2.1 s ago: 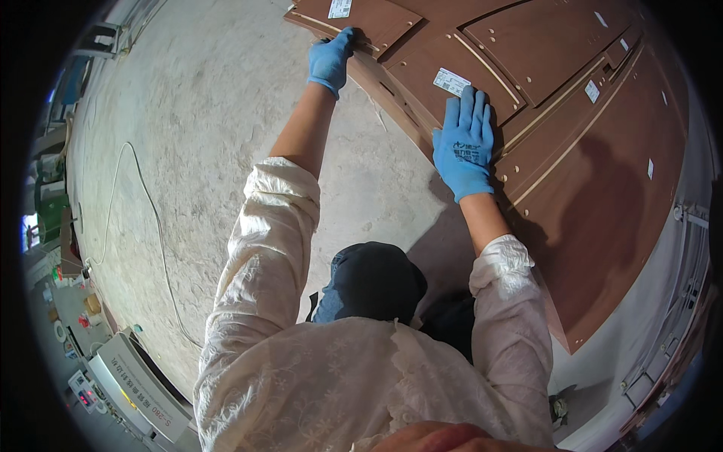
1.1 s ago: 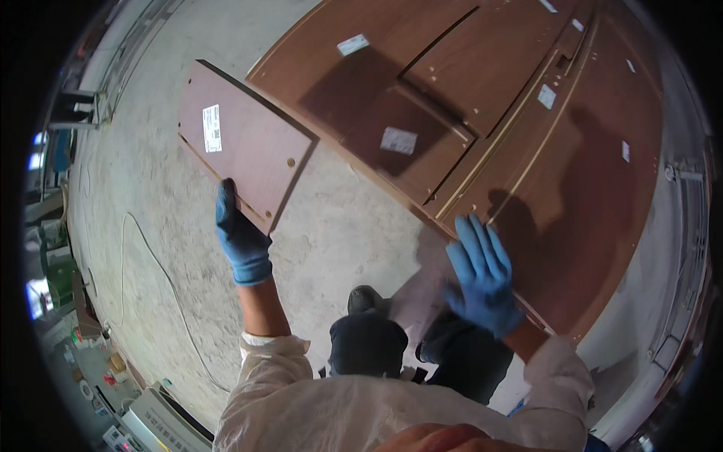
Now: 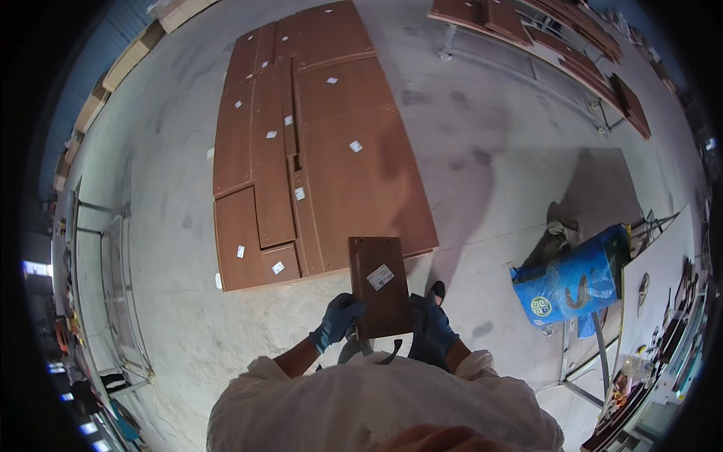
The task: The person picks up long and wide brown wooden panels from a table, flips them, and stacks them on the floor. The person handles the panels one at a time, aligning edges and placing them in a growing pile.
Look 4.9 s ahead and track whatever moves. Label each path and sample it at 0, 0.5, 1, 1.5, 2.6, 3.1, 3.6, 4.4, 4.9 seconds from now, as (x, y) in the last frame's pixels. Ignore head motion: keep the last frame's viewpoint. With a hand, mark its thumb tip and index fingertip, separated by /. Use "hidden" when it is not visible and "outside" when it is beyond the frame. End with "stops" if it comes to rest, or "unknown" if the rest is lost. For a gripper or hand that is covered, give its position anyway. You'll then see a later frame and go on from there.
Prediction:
small brown wooden panel: (380, 286) (528, 220) (565, 141) (583, 98) (660, 168) (674, 190) (690, 273) (687, 290) hidden
left hand: (366, 303)/(363, 304) (521, 232)/(514, 234) (562, 143)/(556, 149) (580, 94)/(576, 97) (656, 165)/(653, 165) (672, 175)/(670, 178) (668, 178)/(665, 178) (667, 185)/(664, 185) (659, 165)/(657, 165)
right hand: (430, 294)/(411, 300) (543, 236)/(531, 236) (579, 156)/(571, 158) (593, 111)/(587, 112) (660, 175)/(658, 172) (673, 198)/(673, 197) (684, 277)/(683, 276) (682, 286)/(679, 289) (686, 240)/(686, 246)

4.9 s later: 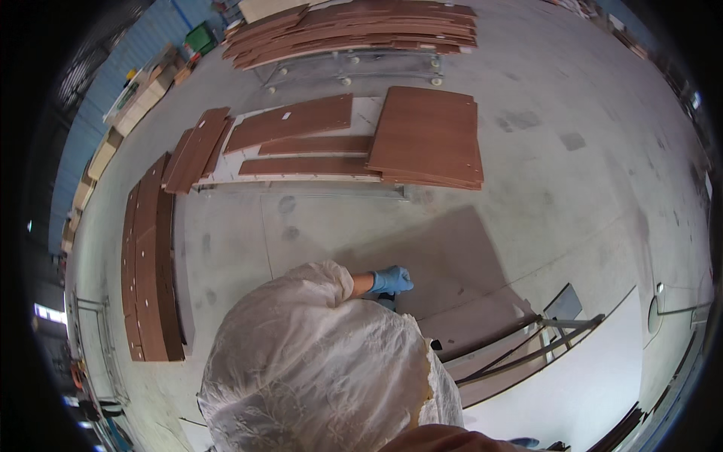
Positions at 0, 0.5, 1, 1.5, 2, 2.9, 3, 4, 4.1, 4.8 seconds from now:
long notched brown wooden panel: (290, 121) (290, 121) (290, 121) (290, 121) (287, 134) (282, 129) (280, 128) (212, 153) (209, 157) (192, 244)
left hand: (413, 286)/(408, 286) (337, 283)/(336, 289) (270, 301)/(270, 305) (244, 218)/(245, 219) (249, 156)/(251, 162) (251, 141)/(251, 142) (249, 138)/(249, 139) (199, 219)/(201, 218) (197, 226)/(199, 225) (213, 275)/(217, 277)
right hand: (538, 430)/(539, 436) (461, 269)/(461, 265) (346, 229)/(349, 232) (324, 173)/(327, 176) (340, 139)/(339, 147) (335, 122)/(336, 125) (332, 119)/(333, 120) (212, 105)/(215, 98) (203, 111)/(206, 105) (155, 200)/(157, 203)

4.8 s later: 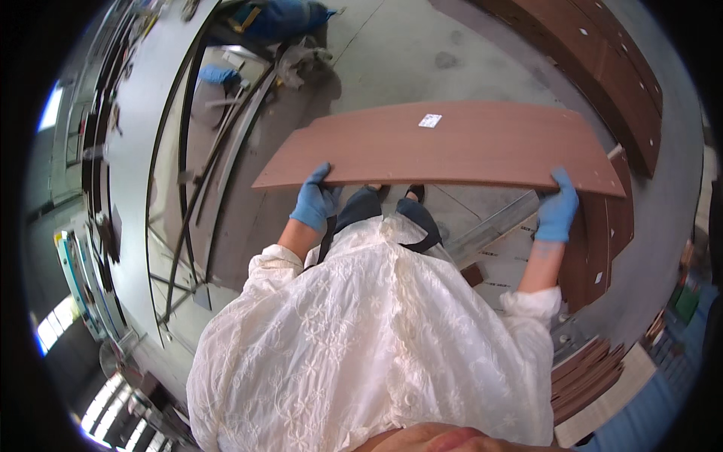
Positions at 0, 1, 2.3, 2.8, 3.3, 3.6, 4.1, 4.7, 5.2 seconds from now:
long notched brown wooden panel: (438, 144) (223, 100) (138, 89) (131, 80) (155, 94) (150, 100) (171, 99) (156, 93) (126, 84)
left hand: (327, 168)/(329, 165) (163, 198)/(166, 192) (91, 162)/(100, 164) (88, 135)/(83, 140) (133, 189)/(135, 206) (111, 163)/(110, 179) (133, 107)/(122, 115) (137, 169)/(146, 184) (76, 184)/(94, 176)
right hand: (555, 172)/(555, 164) outside outside outside outside outside outside outside outside

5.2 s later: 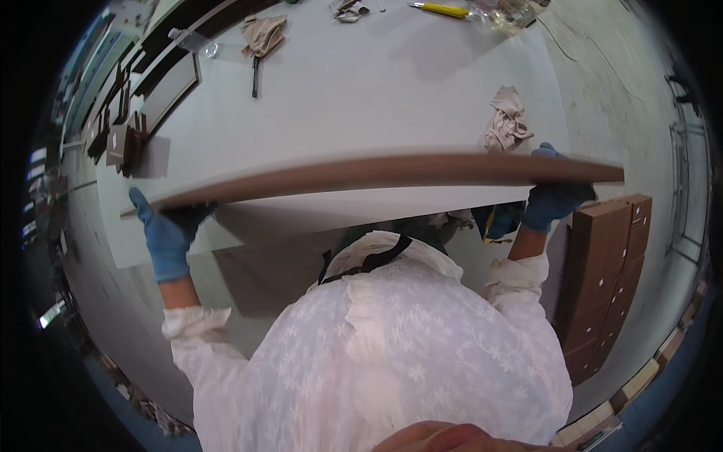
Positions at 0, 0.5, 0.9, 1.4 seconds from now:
long notched brown wooden panel: (373, 173) (410, 270) (543, 320) (571, 324)
left hand: (140, 194)/(182, 181) (161, 248)/(170, 232) (295, 244)/(312, 211) (583, 297)/(587, 291)
right hand: (557, 163)/(558, 156) (566, 276)/(564, 256) (569, 371)/(578, 345) (531, 384)/(523, 378)

